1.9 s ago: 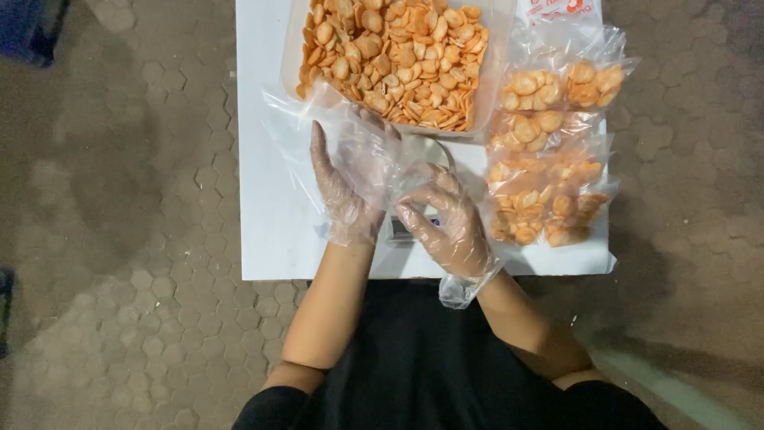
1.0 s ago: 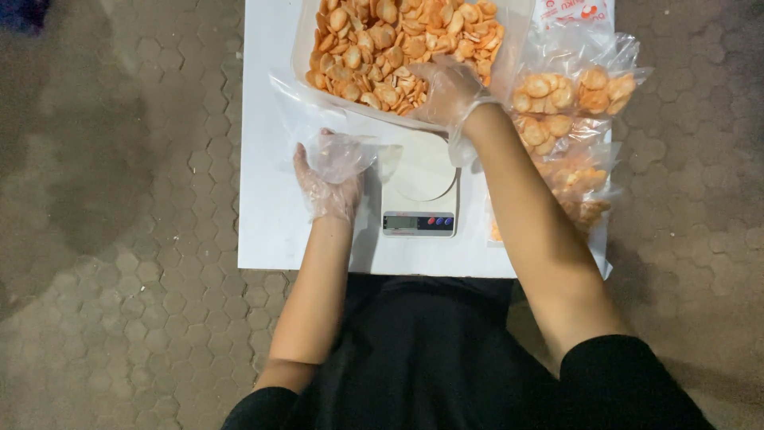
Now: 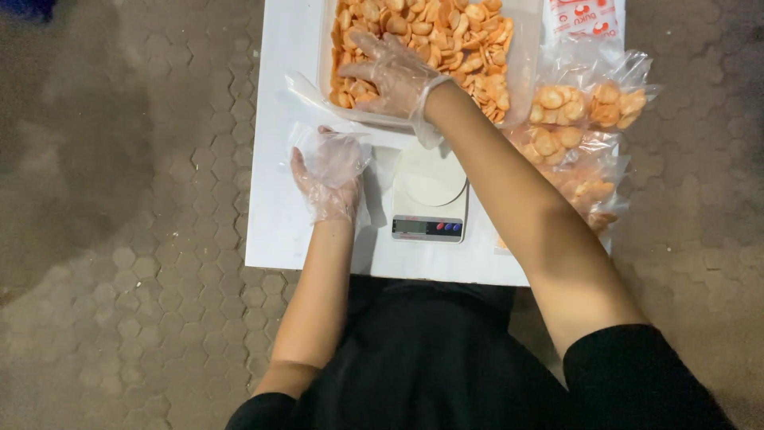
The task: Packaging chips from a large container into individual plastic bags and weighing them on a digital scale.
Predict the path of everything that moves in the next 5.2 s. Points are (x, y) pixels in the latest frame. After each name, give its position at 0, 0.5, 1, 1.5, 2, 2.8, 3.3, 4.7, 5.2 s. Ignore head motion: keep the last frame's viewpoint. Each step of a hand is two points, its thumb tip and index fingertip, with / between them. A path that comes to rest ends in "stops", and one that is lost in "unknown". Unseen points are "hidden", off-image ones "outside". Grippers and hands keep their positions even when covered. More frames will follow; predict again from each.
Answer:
small handful of orange chips: hidden hidden (466, 62) (426, 127) (382, 153) (320, 152) (320, 150) (317, 149) (313, 145)
small handful of orange chips: hidden hidden hidden hidden hidden hidden (450, 73) (357, 152) (335, 158)
left hand: (296, 147)/(320, 132) (293, 149)/(317, 132) (294, 148)/(319, 132) (300, 143)/(325, 124) (307, 140)/(326, 127) (304, 144)/(326, 127) (304, 143)/(326, 129) (304, 142)/(326, 130) (299, 144)/(312, 147)
right hand: (357, 103)/(341, 74) (427, 67)/(430, 63) (455, 69)/(452, 50) (399, 139)/(399, 110) (372, 167)/(368, 131) (436, 120)/(437, 73) (443, 77)/(437, 64) (371, 151)/(368, 146) (385, 226)/(384, 224)

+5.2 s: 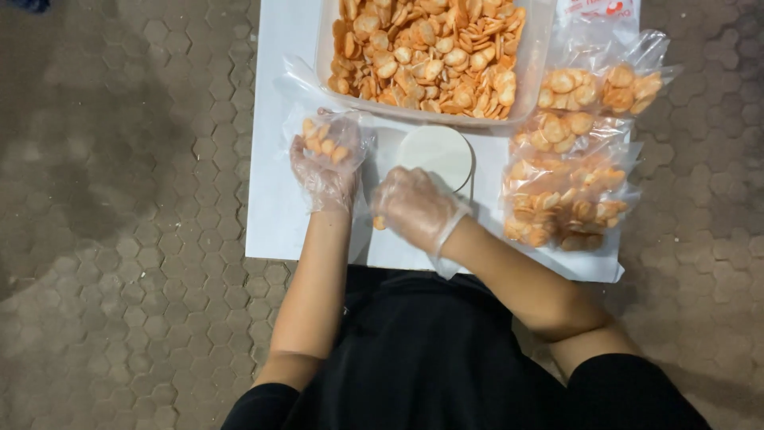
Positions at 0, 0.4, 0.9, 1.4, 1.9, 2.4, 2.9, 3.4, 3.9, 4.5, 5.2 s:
small handful of orange chips: hidden hidden hidden hidden hidden (463, 61) (458, 63) (351, 131) hidden hidden hidden
left hand: (297, 133)/(310, 136) (296, 127)/(315, 127) (298, 131)/(310, 125) (304, 125)/(316, 130) (304, 129)/(321, 109) (305, 123)/(326, 103) (305, 123)/(328, 103) (313, 117)/(321, 115) (313, 135)/(336, 114) (309, 136)/(335, 115) (310, 136)/(342, 118)
right hand: (387, 217)/(385, 215) (370, 225)/(377, 227) (359, 140)/(363, 148) (420, 84)/(411, 76) (440, 99)/(452, 78) (452, 70)/(456, 49) (448, 67)/(447, 50) (365, 137)/(367, 140) (397, 107)/(401, 76) (407, 96)/(407, 95) (423, 81)/(418, 68)

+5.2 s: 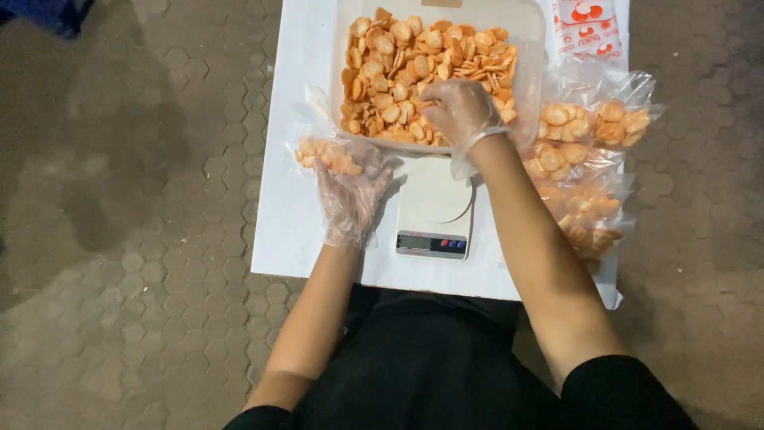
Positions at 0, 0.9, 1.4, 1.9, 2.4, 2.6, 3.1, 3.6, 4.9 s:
clear plastic bag: (335, 156) (336, 156) (392, 149) (424, 173) (397, 176) (404, 184) (413, 172) (431, 203) (443, 195)
small handful of orange chips: (426, 104) (348, 162) hidden hidden hidden hidden hidden hidden hidden
left hand: (318, 159)/(349, 143) (323, 153)/(357, 138) (297, 171)/(341, 134) (436, 224)/(399, 188) (397, 193)/(391, 180) (394, 210)/(390, 171) (408, 208)/(396, 180) (404, 206)/(412, 196) (322, 189)/(334, 162)
right hand: (425, 110)/(421, 98) (357, 182)/(363, 161) (408, 126)/(410, 123) (412, 143)/(406, 115) (404, 212)/(407, 176) (409, 211)/(414, 185) (435, 196)/(444, 172) (440, 208)/(434, 192) (517, 182)/(509, 163)

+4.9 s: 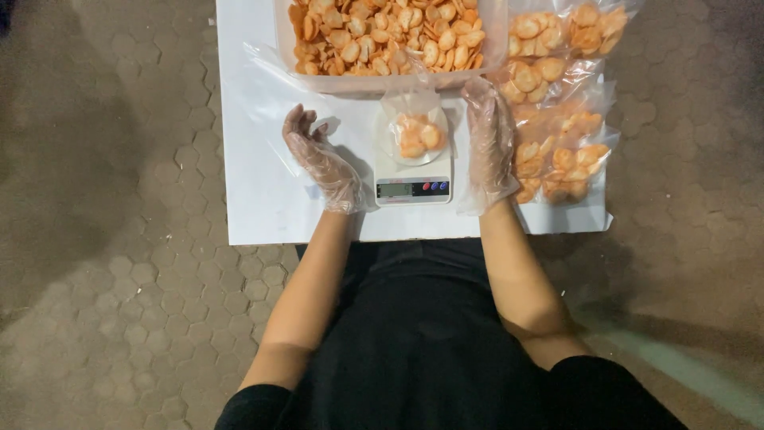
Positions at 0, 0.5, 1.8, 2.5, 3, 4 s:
clear plastic bag: (415, 129) (415, 129) (423, 132) (442, 141) (464, 130) (463, 165)
left hand: (286, 140)/(295, 111) (291, 136)/(304, 110) (418, 153)/(415, 155) (439, 169)/(441, 155) (446, 158)/(435, 128) (448, 159)/(445, 143)
right hand: (491, 101)/(481, 83) (454, 109)/(457, 91) (489, 160)/(504, 85) (680, 24)/(695, 5) (443, 168)/(450, 140) (465, 164)/(473, 134)

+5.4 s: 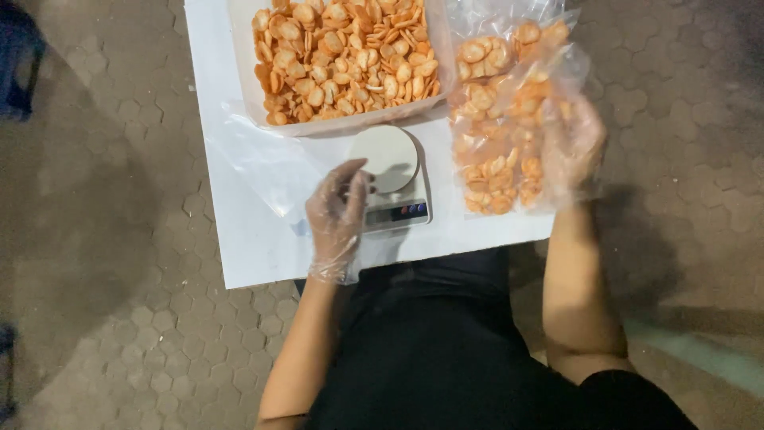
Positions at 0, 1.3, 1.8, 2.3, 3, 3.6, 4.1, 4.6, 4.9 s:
clear plastic bag: hidden (276, 171) (291, 173) (265, 176) (329, 152) (409, 81) (387, 96) (299, 116) (326, 152)
left hand: (364, 172)/(365, 159) (257, 181)/(260, 178) (274, 209)/(274, 202) (299, 189)/(294, 193) (265, 184)/(266, 190) (301, 188)/(297, 172) (375, 190)/(357, 155) (354, 149)/(347, 152) (370, 162)/(361, 154)
right hand: (547, 97)/(556, 87) (595, 172)/(598, 163) (322, 188)/(319, 174) (283, 172)/(287, 166) (363, 125)/(364, 120) (466, 84)/(471, 83) (438, 126)/(441, 115) (366, 177)/(370, 152) (408, 139)/(401, 164)

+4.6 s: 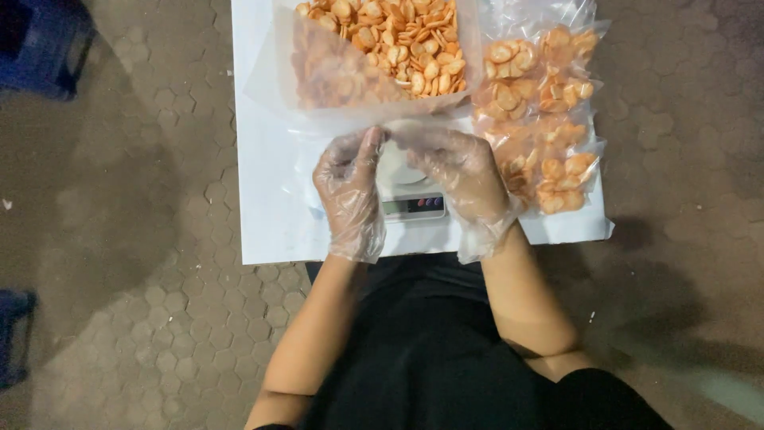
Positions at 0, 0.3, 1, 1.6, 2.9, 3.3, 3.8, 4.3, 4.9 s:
clear plastic bag: (334, 90) (355, 127) (459, 160) (422, 164) (423, 159) (442, 127) (456, 117) (407, 116) (379, 125)
left hand: (382, 125)/(374, 129) (396, 138)/(388, 131) (422, 203)/(413, 221) (415, 136)/(418, 143) (428, 126)/(424, 122) (431, 142)/(433, 139) (433, 158)/(427, 146) (351, 119)/(345, 118) (357, 138)/(378, 77)
right hand: (391, 152)/(397, 129) (433, 122)/(424, 147) (460, 112)/(470, 129) (426, 140)/(429, 141) (432, 139)/(442, 136) (440, 142)/(459, 110) (456, 120)/(478, 104) (446, 131)/(466, 118) (432, 113)/(441, 122)

